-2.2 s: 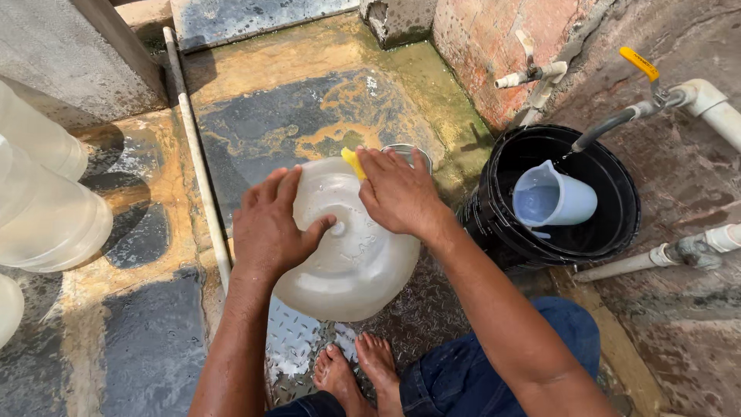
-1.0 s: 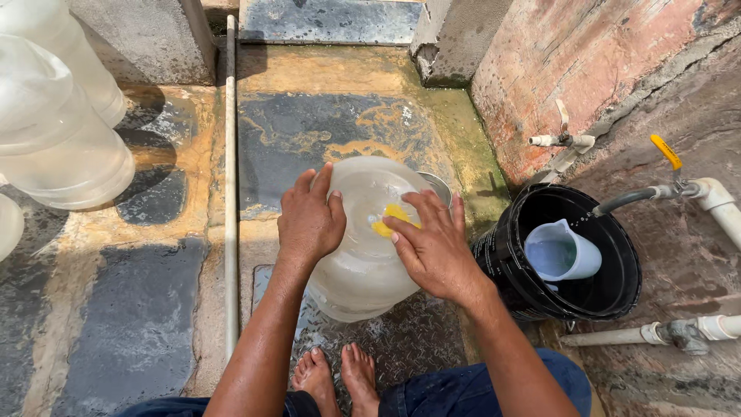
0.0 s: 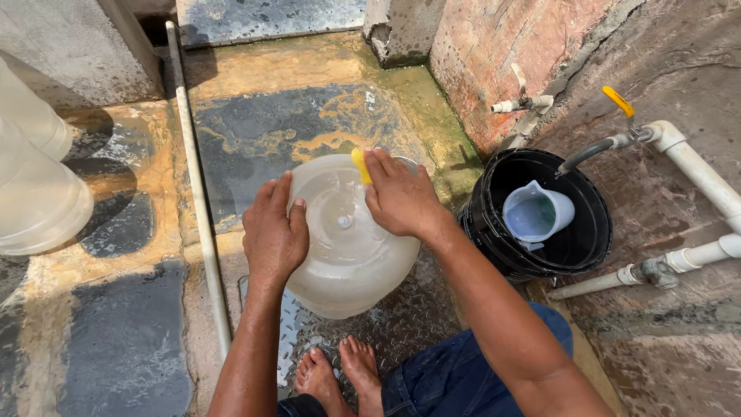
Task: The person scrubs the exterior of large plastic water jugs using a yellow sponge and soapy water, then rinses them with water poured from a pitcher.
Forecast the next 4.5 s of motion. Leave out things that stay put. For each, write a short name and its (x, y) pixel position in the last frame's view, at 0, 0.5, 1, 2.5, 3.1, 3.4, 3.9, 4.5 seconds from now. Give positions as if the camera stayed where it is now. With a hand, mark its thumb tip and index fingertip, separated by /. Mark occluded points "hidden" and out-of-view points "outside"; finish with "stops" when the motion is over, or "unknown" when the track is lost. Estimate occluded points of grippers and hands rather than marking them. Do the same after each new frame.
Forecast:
large clear plastic water jug: (347, 241) (354, 250) (341, 243) (340, 241) (336, 255) (324, 252) (339, 252) (337, 251)
yellow sponge: (361, 166) (386, 176) (338, 168) (378, 242) (321, 211) (316, 221) (327, 175) (358, 223)
left hand: (298, 204)/(285, 176) (321, 219)/(279, 187) (301, 212)/(262, 186) (297, 215)/(280, 179) (294, 222)/(279, 191) (287, 217)/(271, 187) (283, 216)/(281, 188) (293, 217)/(276, 193)
right hand: (371, 190)/(373, 155) (396, 201)/(404, 169) (340, 191)/(345, 155) (392, 267)/(384, 221) (346, 233)/(343, 225) (340, 235)/(337, 231) (345, 176)/(344, 172) (374, 232)/(371, 227)

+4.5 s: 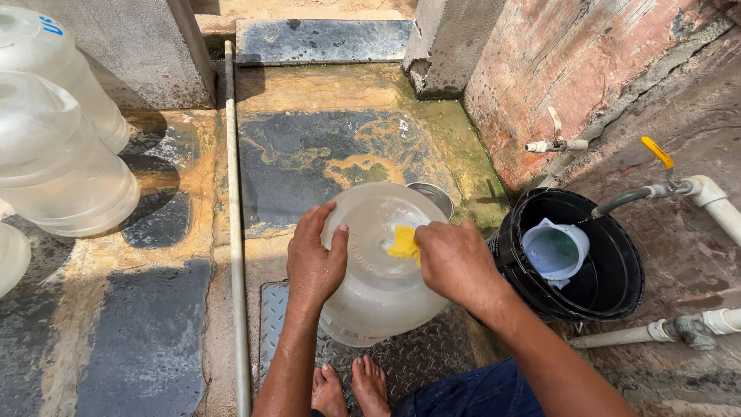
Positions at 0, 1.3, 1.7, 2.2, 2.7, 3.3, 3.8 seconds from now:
large clear plastic water jug: (380, 266) (384, 268) (377, 265) (376, 257) (377, 248) (363, 250) (319, 282)
yellow sponge: (404, 242) (406, 197) (420, 212) (405, 225) (371, 273) (421, 209) (407, 261)
left hand: (344, 228)/(331, 204) (376, 240)/(362, 190) (363, 237)/(333, 193) (370, 231)/(347, 181) (370, 234)/(345, 182) (341, 241)/(304, 196) (280, 252)/(248, 215)
right hand: (419, 253)/(416, 247) (414, 207)/(414, 191) (429, 226)/(426, 208) (412, 253)/(409, 235) (390, 290)/(384, 269) (433, 214)/(425, 210) (407, 260)/(403, 262)

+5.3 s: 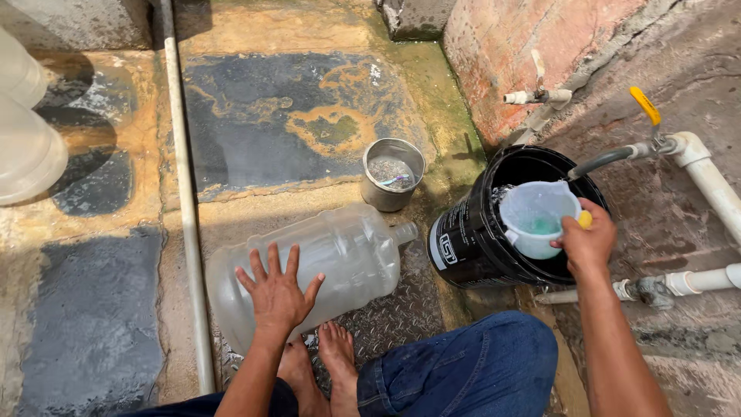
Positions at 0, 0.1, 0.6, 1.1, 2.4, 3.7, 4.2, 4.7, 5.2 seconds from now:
large clear plastic water jug: (310, 276) (309, 272) (285, 289) (276, 271) (318, 287) (349, 242) (362, 226) (348, 223) (317, 234)
yellow sponge: (585, 219) (628, 237) (409, 224) (537, 214) hidden (544, 223) (572, 146) (554, 171) (335, 185)
pale blue plastic pitcher: (540, 217) (574, 232) (422, 248) (512, 258) (499, 203) (507, 222) (502, 167) (508, 174) (532, 236)
left hand: (321, 277)/(293, 247) (317, 268)/(291, 242) (334, 262)/(316, 236) (233, 256)/(215, 245) (282, 292)/(260, 274) (357, 226)/(326, 196) (429, 187)/(415, 156) (425, 182)/(400, 160) (328, 176)/(323, 172)
right hand: (566, 219)/(574, 200) (603, 239)/(618, 213) (414, 230)/(403, 209) (525, 208)/(542, 203) (386, 222)/(393, 217) (531, 226)/(538, 210) (558, 158)/(556, 122) (543, 172)/(547, 138) (338, 195)/(348, 165)

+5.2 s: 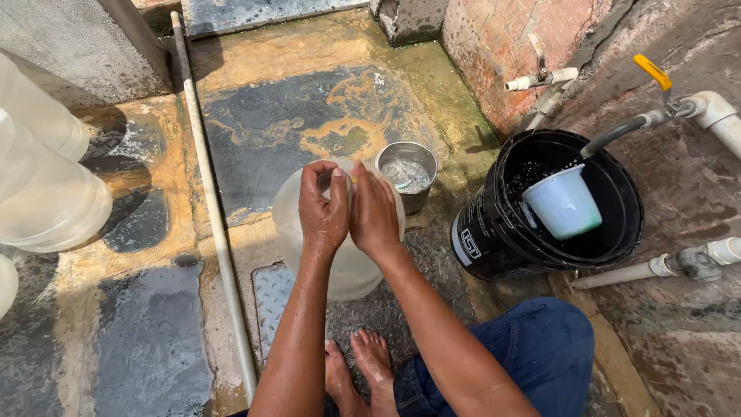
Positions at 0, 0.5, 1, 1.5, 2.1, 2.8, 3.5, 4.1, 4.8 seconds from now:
large clear plastic water jug: (338, 232) (345, 242) (296, 255) (263, 227) (370, 145) (287, 117) (234, 135) (234, 168) (298, 219)
yellow sponge: (350, 182) (364, 174) (290, 212) (367, 174) (590, 62) hidden hidden (389, 252) (487, 237)
pale blue plastic pitcher: (562, 203) (562, 203) (562, 203) (562, 203) (562, 203) (562, 203) (562, 203) (562, 203) (560, 187)
left hand: (340, 173)/(336, 170) (358, 235)/(347, 210) (194, 279)/(168, 264) (188, 224)/(127, 208) (276, 281)/(257, 259) (333, 251)/(326, 247) (321, 248)/(321, 252) (352, 308)/(360, 316) (231, 234)/(226, 214)
right hand: (354, 191)/(360, 160) (368, 181)/(364, 164) (311, 241)/(303, 219) (381, 217)/(356, 216) (605, 30)/(567, 34) (347, 246)/(325, 244) (332, 253)/(324, 253) (387, 239)/(390, 253) (546, 186)/(575, 171)

